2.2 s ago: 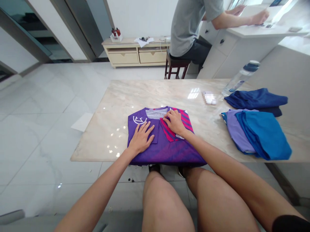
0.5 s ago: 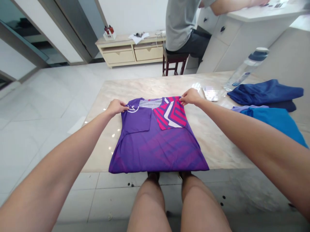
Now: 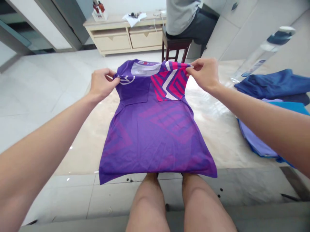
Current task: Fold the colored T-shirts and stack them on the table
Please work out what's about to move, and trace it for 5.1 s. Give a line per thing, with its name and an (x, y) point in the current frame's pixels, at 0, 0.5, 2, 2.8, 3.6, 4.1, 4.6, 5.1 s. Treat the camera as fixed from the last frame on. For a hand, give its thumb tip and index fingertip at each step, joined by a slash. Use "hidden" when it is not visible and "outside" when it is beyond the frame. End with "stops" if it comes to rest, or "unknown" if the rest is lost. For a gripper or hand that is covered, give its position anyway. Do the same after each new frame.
purple T-shirt with pink stripes: (156, 122) (155, 144) (155, 133) (154, 138) (156, 135) (156, 134) (155, 134) (153, 134)
left hand: (120, 79)/(118, 77) (110, 152)/(114, 147) (132, 124)/(132, 114) (114, 140)/(117, 139) (121, 115)/(118, 117) (124, 104)/(119, 105) (116, 104)/(111, 100) (131, 132)/(131, 119)
right hand: (188, 67)/(188, 71) (200, 153)/(194, 152) (177, 129)/(177, 117) (209, 119)/(202, 120) (186, 101)/(187, 102) (181, 100)/(186, 99) (193, 95)/(195, 95) (194, 110)/(197, 101)

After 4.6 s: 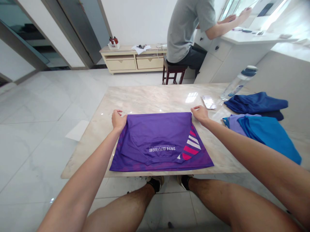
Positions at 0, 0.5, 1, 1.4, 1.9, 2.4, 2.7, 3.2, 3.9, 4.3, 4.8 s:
left hand: (127, 115)/(123, 111) (140, 139)/(140, 128) (146, 159)/(149, 149) (142, 163)/(143, 164) (149, 168)/(151, 157) (144, 154)/(146, 140) (139, 145)/(137, 141) (126, 131)/(124, 132) (137, 123)/(132, 115) (137, 148)/(136, 137) (210, 167)/(195, 155)
right hand: (191, 109)/(193, 109) (193, 121)/(195, 114) (183, 147)/(177, 138) (181, 160)/(179, 159) (175, 165)/(175, 162) (190, 150)/(186, 135) (206, 153)/(203, 148) (198, 126)/(196, 127) (189, 117)/(190, 112) (186, 158)/(180, 149) (221, 137)/(214, 136)

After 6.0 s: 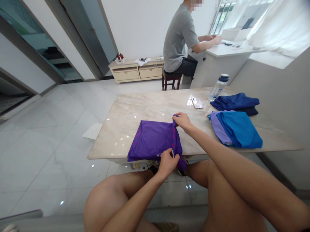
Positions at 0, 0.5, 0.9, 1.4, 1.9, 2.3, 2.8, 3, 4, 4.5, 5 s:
purple T-shirt with pink stripes: (156, 140) (154, 143) (155, 141) (152, 143) (147, 144) (150, 141) (150, 142) (149, 143) (145, 143) (150, 145) (170, 131)
left hand: (176, 155)/(175, 156) (144, 152)/(147, 150) (141, 150)/(138, 147) (130, 149)/(132, 156) (122, 146)/(121, 147) (145, 142)/(149, 136) (147, 138)/(147, 130) (147, 137)/(147, 129) (137, 137)/(133, 141) (134, 138)/(135, 138) (126, 132)/(118, 125)
right hand: (172, 119)/(172, 117) (151, 119)/(151, 118) (146, 122)/(146, 122) (145, 121)/(146, 121) (140, 129)/(139, 129) (155, 168)/(153, 161) (159, 166)/(158, 168) (160, 170)/(159, 173) (154, 143)/(158, 146) (163, 135)/(164, 138) (233, 103)/(224, 104)

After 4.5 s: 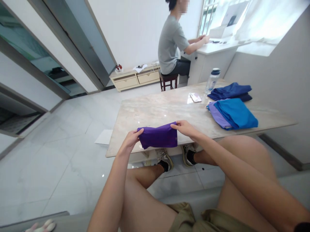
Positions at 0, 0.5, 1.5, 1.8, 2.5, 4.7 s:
purple T-shirt with pink stripes: (158, 137) (179, 116) (173, 129) (172, 128) (162, 130) (120, 138)
left hand: (145, 129)/(145, 131) (150, 104)/(140, 108) (158, 122)/(154, 124) (169, 124)/(168, 119) (150, 127)/(149, 129) (183, 165)/(181, 147)
right hand: (169, 125)/(170, 128) (211, 83)/(208, 87) (180, 113)/(181, 114) (174, 123)/(171, 118) (192, 124)/(191, 120) (219, 173)/(227, 152)

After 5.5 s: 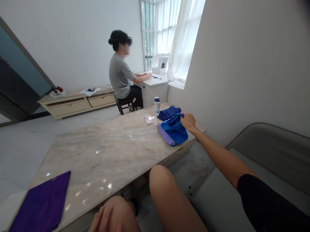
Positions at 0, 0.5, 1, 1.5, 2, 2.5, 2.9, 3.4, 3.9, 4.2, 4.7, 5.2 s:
bright blue T-shirt with white logos: (175, 128) (160, 137) (135, 160) (110, 162) (118, 167) (126, 155) (127, 155) (151, 177) outside outside outside outside
right hand: (180, 117)/(179, 117) (163, 91)/(163, 100) (145, 121)/(140, 118) (149, 135)/(148, 137) (141, 128)/(144, 133) (145, 132)/(144, 134) (149, 127)/(147, 129) (78, 96)/(101, 115) outside/(123, 193) outside (154, 110)/(155, 122) (183, 95)/(169, 92)

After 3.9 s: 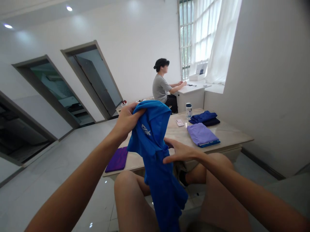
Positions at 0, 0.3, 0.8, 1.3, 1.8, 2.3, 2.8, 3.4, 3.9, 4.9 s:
bright blue T-shirt with white logos: (156, 155) (142, 148) (144, 148) (149, 151) (163, 146) (160, 150) (164, 160) (163, 154) (162, 153) (160, 149)
left hand: (148, 106)/(146, 108) (127, 109)/(128, 111) (122, 138)/(119, 138) (115, 141)/(112, 141) (119, 148)/(117, 150) (126, 152)/(130, 150) (132, 170)/(135, 172) (151, 154)/(148, 149) (148, 149)/(145, 145) (144, 153)/(144, 148)
right hand: (162, 158)/(155, 141) (147, 155)/(147, 155) (164, 102)/(169, 109) (188, 97)/(182, 96) (196, 105)/(192, 105) (196, 120)/(194, 124) (194, 142)/(193, 143) (174, 146)/(174, 141) (172, 142)/(174, 136) (172, 145)/(171, 140)

